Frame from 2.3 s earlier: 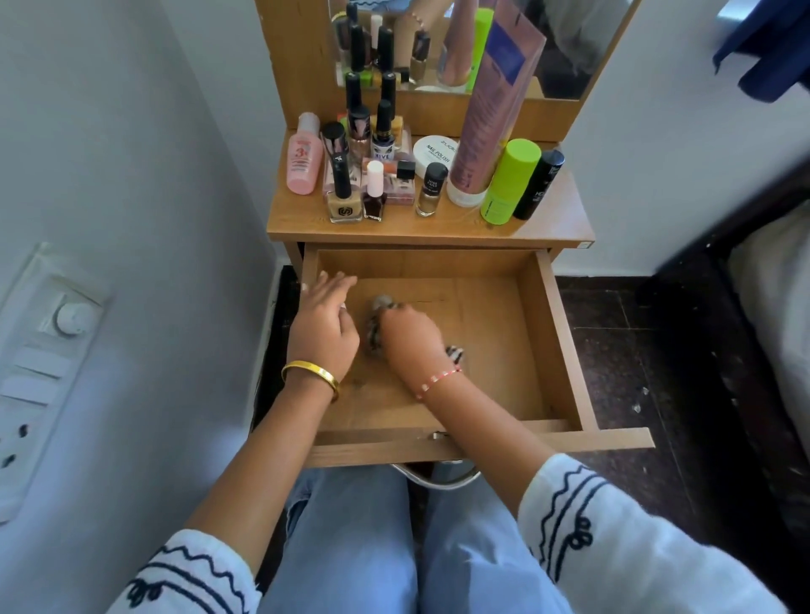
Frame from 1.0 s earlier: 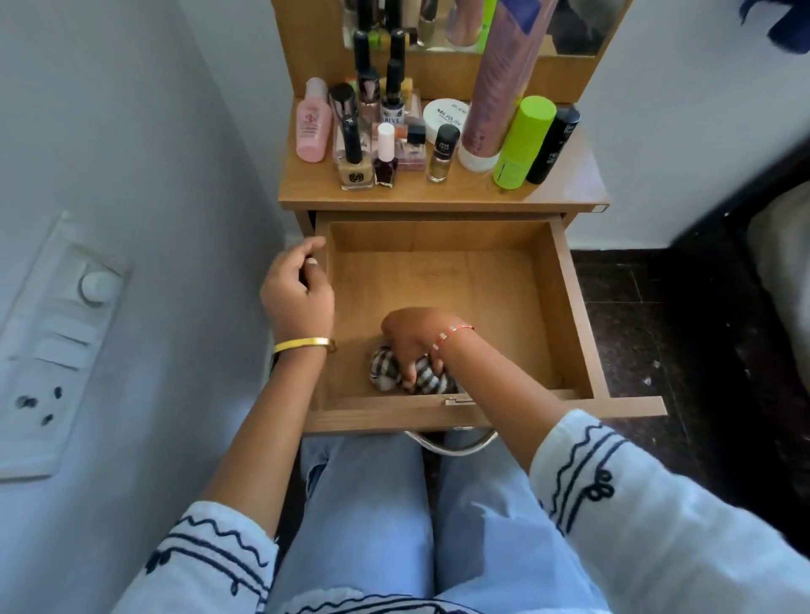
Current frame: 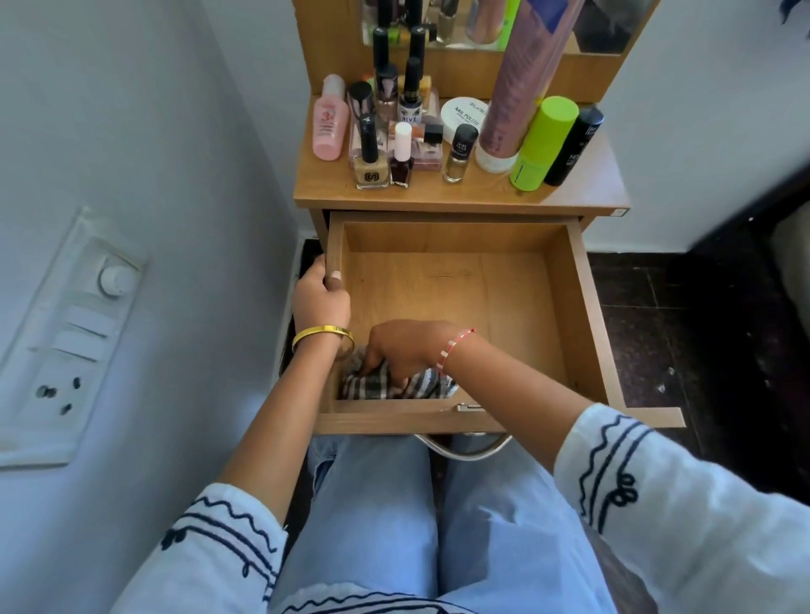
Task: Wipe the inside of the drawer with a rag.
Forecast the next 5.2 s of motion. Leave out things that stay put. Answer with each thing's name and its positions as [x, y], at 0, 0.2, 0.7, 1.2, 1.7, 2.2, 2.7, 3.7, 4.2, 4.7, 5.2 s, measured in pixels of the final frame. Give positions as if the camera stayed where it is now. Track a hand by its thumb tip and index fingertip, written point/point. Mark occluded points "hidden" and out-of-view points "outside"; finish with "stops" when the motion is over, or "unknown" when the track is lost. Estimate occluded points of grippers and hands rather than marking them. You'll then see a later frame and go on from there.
black and white checkered rag: [392, 381] [444, 379] [396, 297] [409, 270] [510, 344] [384, 365] [350, 275] [352, 239] [444, 243] [407, 241] [573, 235]
left hand: [331, 272]/[330, 251] [330, 269]/[327, 249] [330, 273]/[321, 249] [330, 273]/[316, 240] [359, 273]/[370, 242] [321, 269]/[322, 244] [323, 268]/[330, 254] [299, 258]/[329, 258] [303, 255]/[327, 254] [328, 254]/[324, 244] [337, 258]/[337, 237]
right hand: [400, 383]/[360, 365] [457, 378]/[423, 362] [407, 271]/[389, 259] [423, 262]/[404, 248] [511, 310]/[513, 285] [380, 352]/[378, 336] [342, 268]/[349, 248] [359, 252]/[348, 252] [466, 265]/[449, 245] [437, 258]/[429, 239] [529, 255]/[525, 248]

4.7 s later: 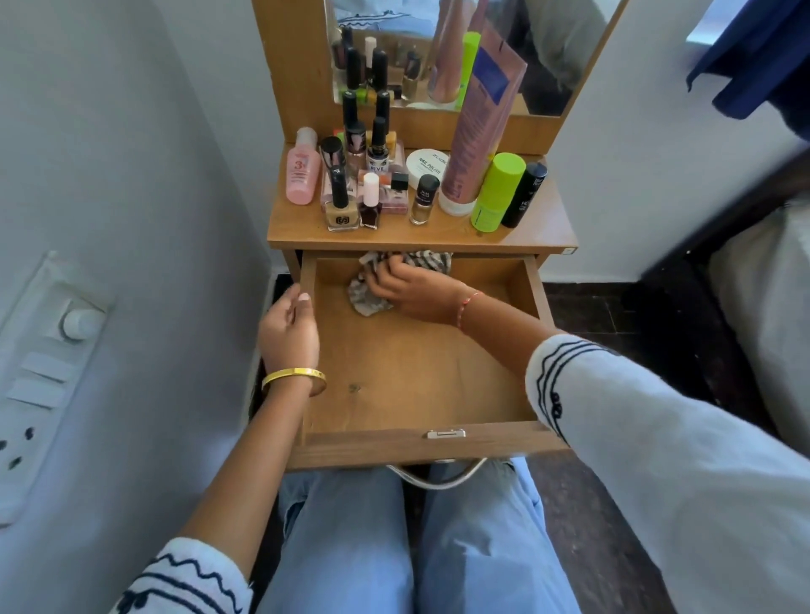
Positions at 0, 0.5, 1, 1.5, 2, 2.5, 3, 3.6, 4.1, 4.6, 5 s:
black and white checkered rag: [380, 280] [532, 277] [517, 418] [364, 422] [360, 403] [368, 335] [397, 374] [413, 381] [413, 368] [475, 332] [656, 324]
left hand: [302, 294]/[299, 285] [311, 298]/[311, 278] [316, 304]/[313, 279] [298, 310]/[305, 291] [298, 309]/[302, 290] [345, 271]/[372, 283] [383, 300]/[393, 316] [393, 336]/[398, 326] [395, 313]/[396, 272] [414, 265]/[405, 254] [501, 244]/[501, 243]
right hand: [408, 295]/[400, 277] [494, 291]/[491, 285] [521, 402]/[516, 391] [348, 430]/[343, 426] [384, 373]/[357, 375] [387, 311]/[361, 295] [411, 311]/[423, 306] [417, 303]/[411, 312] [405, 336]/[399, 298] [432, 291]/[430, 260] [518, 259]/[526, 241]

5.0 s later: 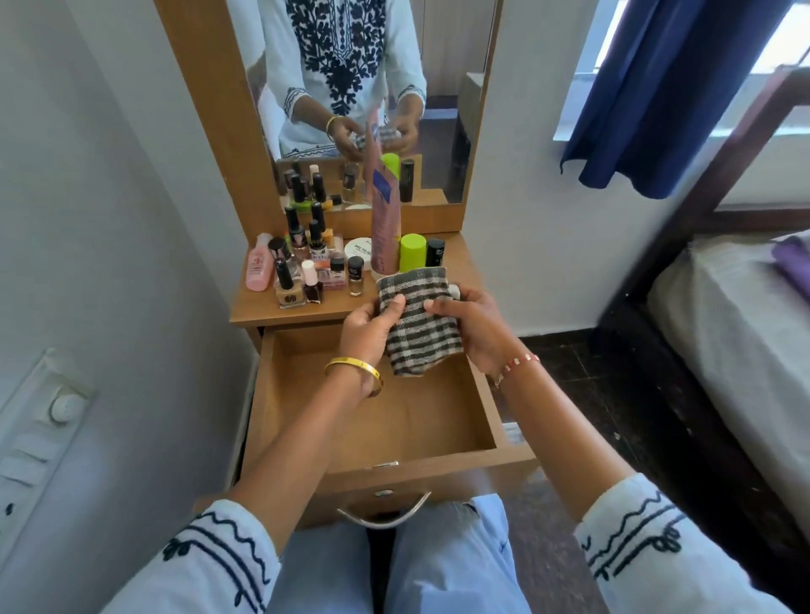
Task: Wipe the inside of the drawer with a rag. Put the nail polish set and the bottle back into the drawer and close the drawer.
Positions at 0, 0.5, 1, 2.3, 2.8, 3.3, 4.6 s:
black and white checkered rag: [419, 320] [500, 245] [465, 236] [444, 231] stops
large pink lotion tube: [385, 218] [385, 218] [385, 218] [385, 218] [388, 216] [397, 191] [360, 411]
left hand: [407, 297]/[407, 296] [447, 245]/[449, 235] [447, 214]/[455, 203] [387, 273]/[401, 264] [365, 267]/[377, 256] [351, 262]/[362, 249] [315, 375]/[313, 356]
right hand: [423, 307]/[429, 293] [505, 238]/[515, 235] [461, 229]/[463, 229] [440, 227]/[440, 221] [386, 199]/[396, 197] [402, 165]/[414, 173] [377, 408]/[381, 409]

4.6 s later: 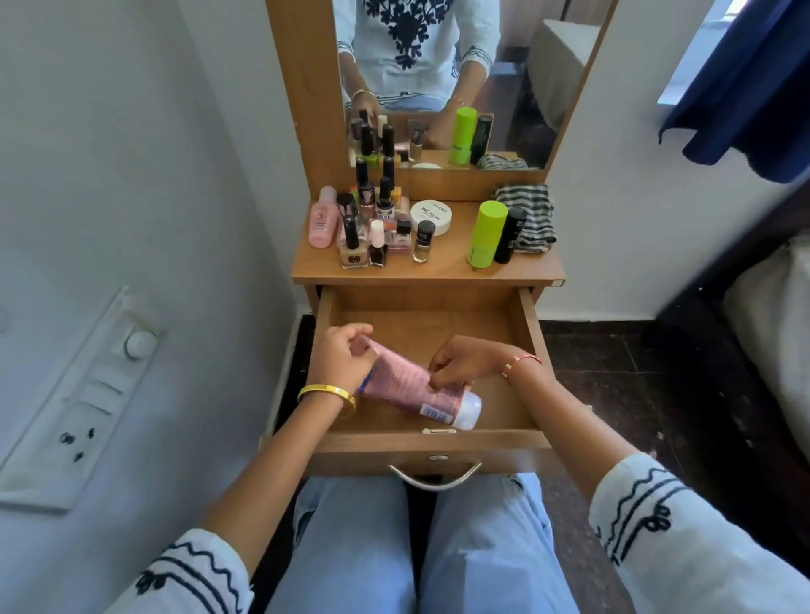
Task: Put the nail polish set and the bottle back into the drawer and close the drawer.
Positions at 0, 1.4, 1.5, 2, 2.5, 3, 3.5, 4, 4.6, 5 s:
large pink lotion tube: [411, 385] [397, 409] stops
lime green bottle: [486, 234] [486, 234] [486, 234] [490, 227] [485, 235] [480, 320] [477, 337] [474, 328] [491, 355] [513, 400]
black cosmetic stick: [510, 235] [510, 235] [510, 235] [509, 234] [518, 240] [509, 288] [487, 241] [484, 234] stops
left hand: [371, 343]/[369, 324] [428, 312]/[432, 305] [453, 288]/[458, 280] [488, 244]/[465, 200] [491, 244]/[473, 210] [486, 328]/[472, 287] [483, 349]/[474, 312] [481, 339]/[468, 304] [462, 346]/[475, 333] [475, 377]/[489, 378]
right hand: [430, 384]/[432, 385] [468, 282]/[468, 288] [504, 259]/[502, 265] [506, 237]/[521, 213] [518, 239]/[522, 229] [502, 288]/[504, 276] [482, 238]/[499, 217] [473, 281]/[488, 290] [494, 327]/[498, 327] [502, 399]/[503, 378]

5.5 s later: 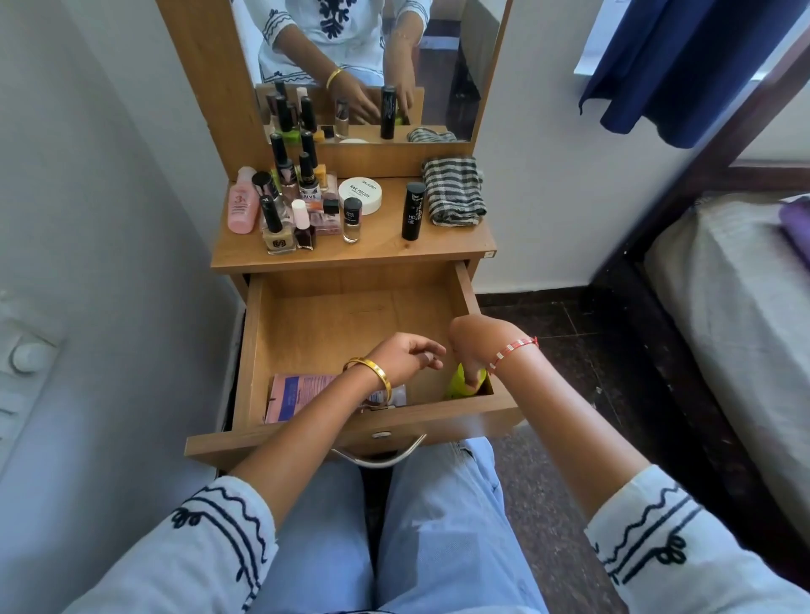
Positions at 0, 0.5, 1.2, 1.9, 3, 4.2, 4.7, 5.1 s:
lime green bottle: [466, 381] [443, 368] stops
square beige nail polish with black cap: [277, 232] [277, 232] [277, 232] [275, 224] [295, 292] [294, 287] [281, 289] [281, 289]
dark nail polish with white cap: [302, 227] [302, 227] [302, 227] [301, 224] [319, 292] [312, 289] stops
left hand: [428, 354]/[444, 355] [415, 342]/[430, 344] [283, 239]/[289, 233] [283, 228]/[262, 208] [288, 296]/[289, 292] [284, 297]/[276, 281] [282, 299]/[275, 280] [297, 252]/[304, 248]
right hand: [458, 382]/[458, 348] [445, 364]/[445, 343] [361, 222]/[364, 224] [306, 225]/[307, 203] [319, 290]/[320, 292] [316, 294]/[317, 293] [330, 291]/[326, 290] [354, 234]/[360, 228]

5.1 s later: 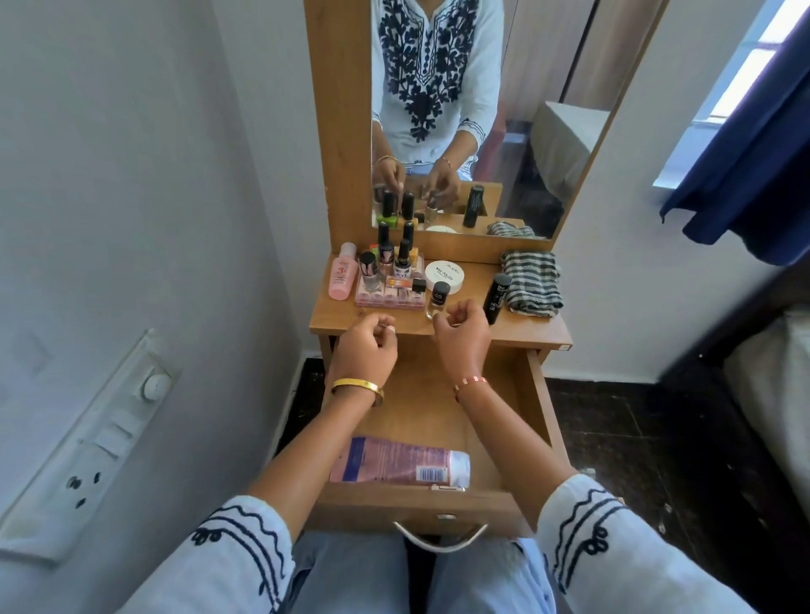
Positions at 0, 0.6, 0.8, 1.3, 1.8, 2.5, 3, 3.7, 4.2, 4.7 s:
small gold nail polish with black cap: [437, 300] [422, 298] [410, 297] [367, 311] [352, 314] [371, 369] [371, 364] [371, 358] hidden hidden
clear nail polish with glossy black cap: [370, 271] [370, 271] [370, 271] [370, 271] [372, 276] [394, 365] [391, 362] stops
left hand: [388, 325]/[393, 321] [386, 296]/[393, 286] [391, 292]/[392, 284] [371, 316]/[367, 302] [360, 323]/[352, 305] [369, 379]/[367, 361] [362, 364]/[366, 358] [359, 363]/[362, 353] [359, 353]/[360, 345] [365, 357]/[366, 347]
right hand: [439, 313]/[446, 309] [421, 297]/[435, 284] [413, 298]/[417, 283] [390, 289]/[382, 273] [369, 273]/[371, 252] [394, 371]/[397, 354] [394, 365]/[394, 351] [389, 372]/[393, 358] [391, 368]/[393, 362] [389, 370]/[390, 365]

